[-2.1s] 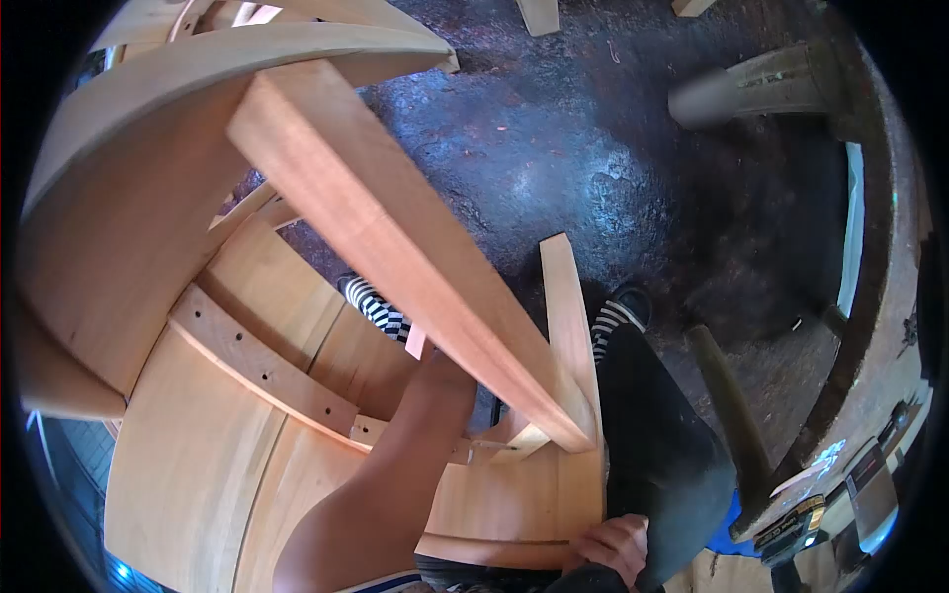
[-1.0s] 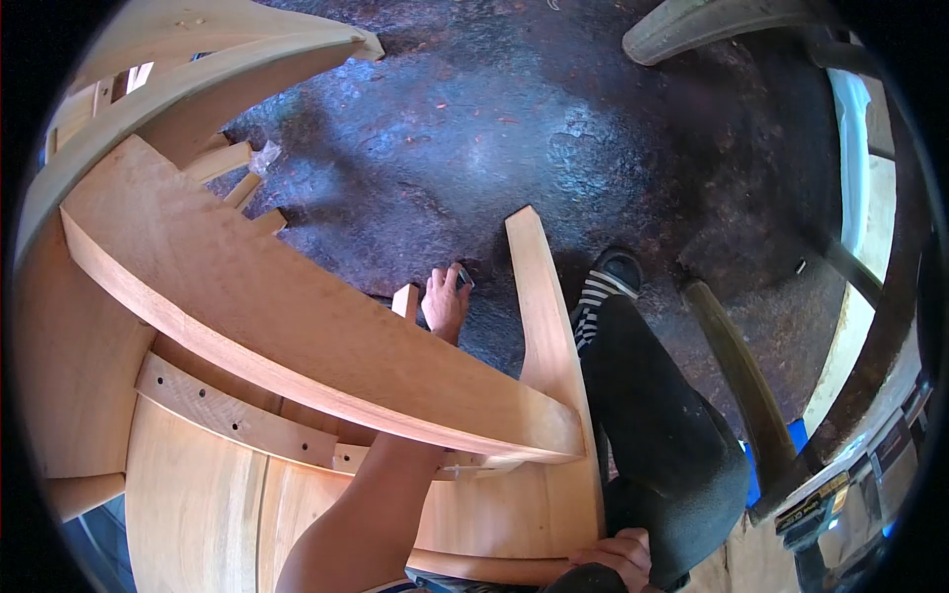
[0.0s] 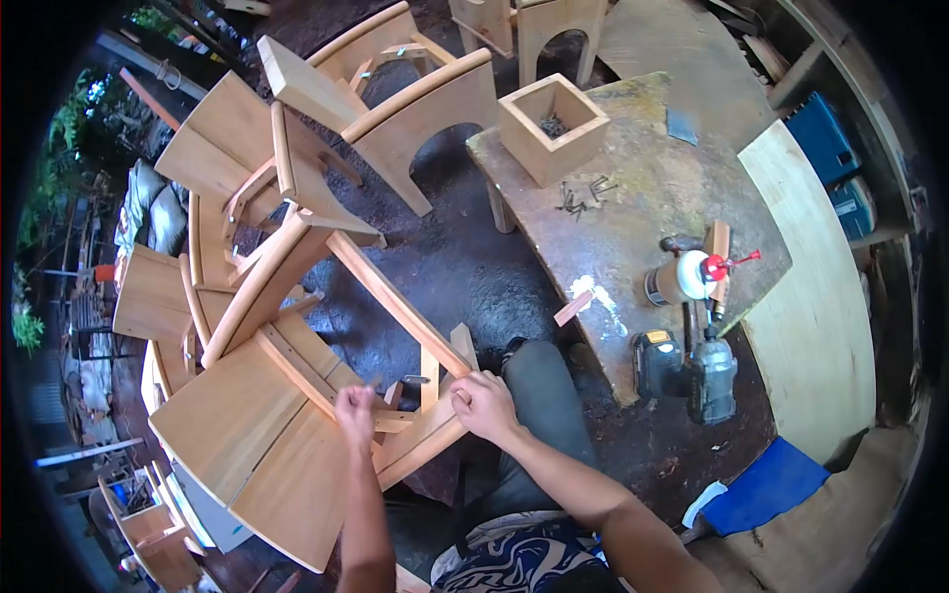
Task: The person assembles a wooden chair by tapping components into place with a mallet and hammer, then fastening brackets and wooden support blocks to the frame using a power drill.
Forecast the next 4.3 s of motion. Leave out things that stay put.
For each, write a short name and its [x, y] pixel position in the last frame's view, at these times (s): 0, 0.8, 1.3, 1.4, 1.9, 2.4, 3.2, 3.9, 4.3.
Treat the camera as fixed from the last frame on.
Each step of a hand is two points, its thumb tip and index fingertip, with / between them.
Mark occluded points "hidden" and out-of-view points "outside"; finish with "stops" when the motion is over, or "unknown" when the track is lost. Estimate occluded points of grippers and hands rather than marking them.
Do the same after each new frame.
small flat metal bracket: hidden [369, 469] [357, 459] [354, 455] [363, 446] [362, 448] [362, 451] [363, 448] [357, 459]
small dark screw: hidden hidden hidden hidden [726, 268] [700, 246] [700, 251] [467, 399] [372, 447]
left hand: [368, 389]/[364, 396] [366, 478]/[364, 481] [355, 464]/[353, 467] [353, 462]/[352, 465] [357, 455]/[357, 456] [358, 456]/[357, 458] [358, 459]/[357, 460] [361, 456]/[358, 455] [353, 468]/[350, 466]
right hand: [461, 392]/[460, 387] [609, 197]/[614, 194] [654, 276]/[657, 256] [712, 304]/[715, 277] [737, 262]/[730, 248] [702, 241]/[696, 229] [703, 248]/[687, 238] [698, 299]/[685, 258] [369, 446]/[366, 436]

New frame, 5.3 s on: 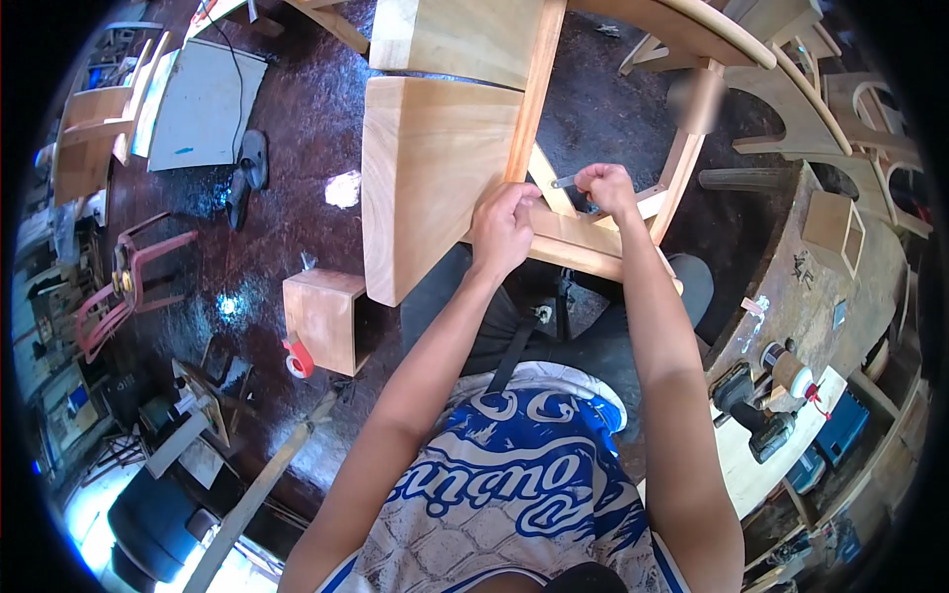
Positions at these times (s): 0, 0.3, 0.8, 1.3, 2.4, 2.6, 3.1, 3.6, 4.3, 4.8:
black and yellow cordless drill: [752, 414] [752, 414] [752, 414] [752, 414] [752, 414] [752, 414] [752, 414] [755, 415] [747, 428] [713, 316]
left hand: [521, 199]/[535, 192] [522, 199]/[535, 191] [530, 202]/[535, 186] [542, 181]/[547, 163] [542, 181]/[550, 166] [541, 181]/[549, 166] [542, 179]/[556, 169] [546, 177]/[582, 164] [544, 180]/[577, 181] [543, 179]/[576, 180]
right hand: [581, 181]/[576, 180] [577, 178]/[579, 178] [575, 178]/[577, 178] [575, 178]/[579, 178] [572, 177]/[577, 177] [568, 180]/[577, 178] [666, 252]/[675, 237] [745, 415]/[757, 426] [742, 419]/[754, 421] [700, 329]/[718, 294]

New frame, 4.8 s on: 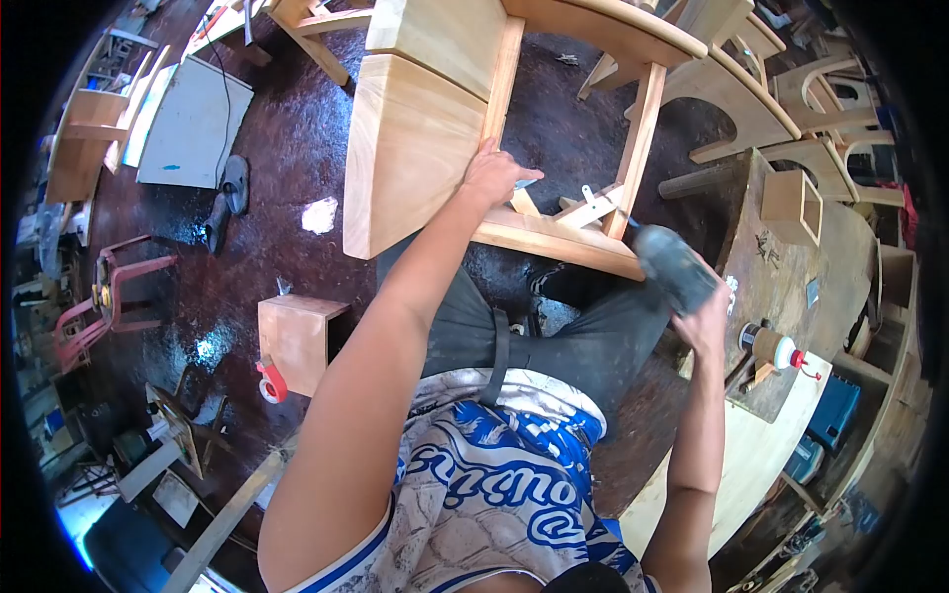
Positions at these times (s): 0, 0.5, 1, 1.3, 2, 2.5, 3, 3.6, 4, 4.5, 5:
black and yellow cordless drill: [678, 274] [596, 229] [577, 226] stops
left hand: [507, 179]/[537, 179] [504, 181]/[537, 178] [512, 177]/[537, 179] [518, 178]/[536, 179] [514, 176]/[537, 178] [506, 183]/[538, 177] [505, 182]/[538, 176] [513, 179]/[538, 176] [510, 184]/[536, 177] [523, 168]/[533, 171] [525, 173]/[535, 177]
right hand: [667, 286]/[679, 250] [591, 244]/[576, 204] [563, 244]/[556, 202] [566, 244]/[553, 202] [559, 243]/[559, 213] [550, 238]/[563, 213] [554, 236]/[562, 210] [565, 244]/[567, 214] stops

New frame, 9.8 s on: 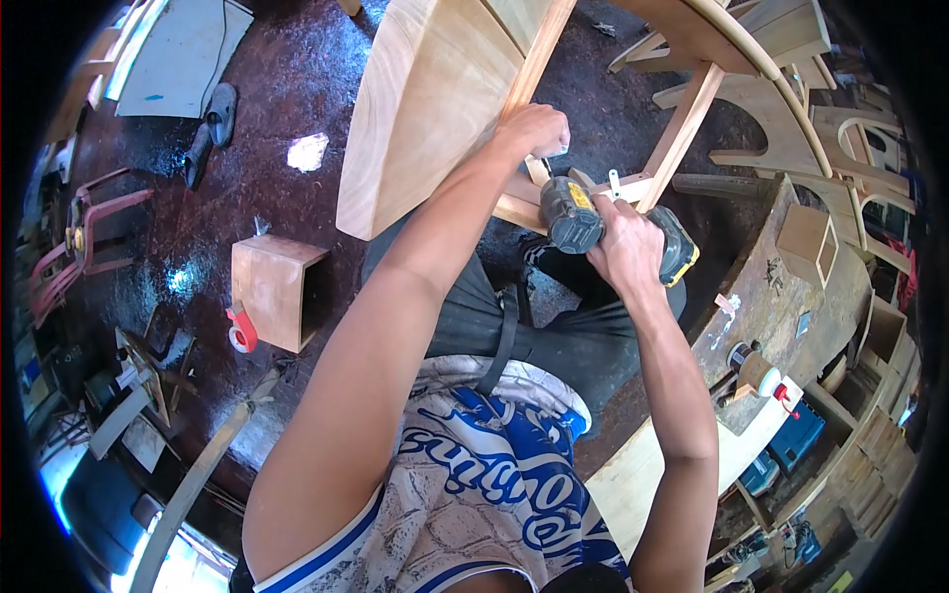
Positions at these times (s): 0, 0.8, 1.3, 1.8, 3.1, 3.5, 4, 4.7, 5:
black and yellow cordless drill: [609, 227] [605, 228] [601, 220] [609, 203] [609, 205] [604, 204] stops
right hand: [595, 234]/[599, 206] [591, 236]/[594, 205] [586, 230]/[593, 200] [595, 211]/[603, 178] [600, 213]/[598, 172] [584, 213]/[599, 182] [582, 215]/[597, 188] [583, 207]/[592, 181] [583, 205]/[593, 181]

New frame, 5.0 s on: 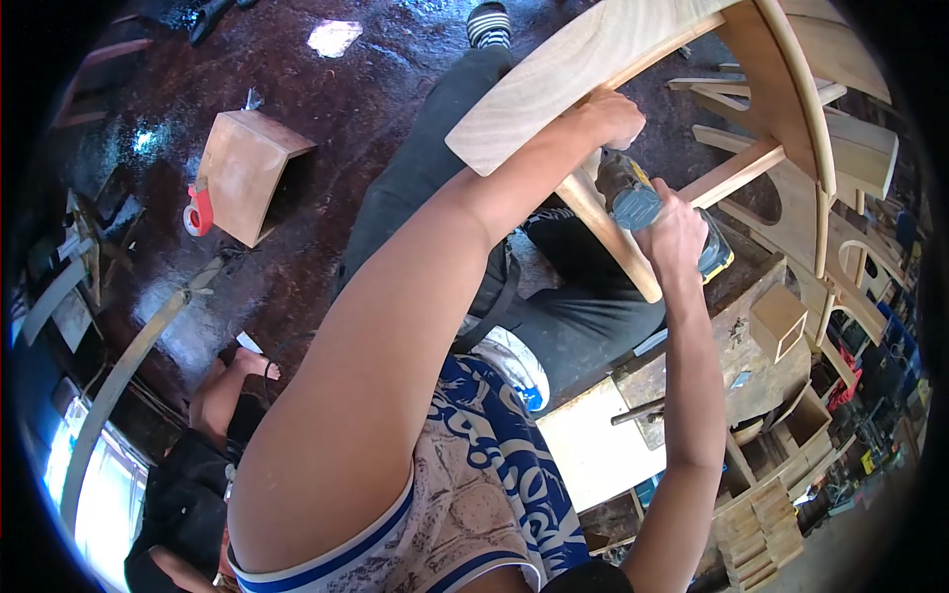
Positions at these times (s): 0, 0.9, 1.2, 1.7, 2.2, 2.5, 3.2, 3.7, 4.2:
wooden armchair frame: [661, 86] [661, 86] [661, 86] [661, 86] [661, 86] [661, 86] [671, 89] [705, 124] [709, 119]
black and yellow cordless drill: [655, 216] [691, 363] [631, 429] [644, 456] [653, 425] [659, 433] stops
left hand: [620, 133]/[615, 134] [632, 122]/[637, 123] [624, 148]/[624, 142] [624, 149]/[623, 142] [649, 235]/[688, 221] [581, 143]/[540, 43] [569, 50]/outside [753, 18]/outside [578, 228]/[572, 190]
right hand: [633, 210]/[651, 193] [668, 371]/[685, 348] [609, 426]/[633, 413] [638, 444]/[647, 449] [655, 414]/[659, 416] [597, 395]/[614, 401] [621, 309]/[633, 294] [623, 301]/[635, 295] [602, 248]/[611, 240]

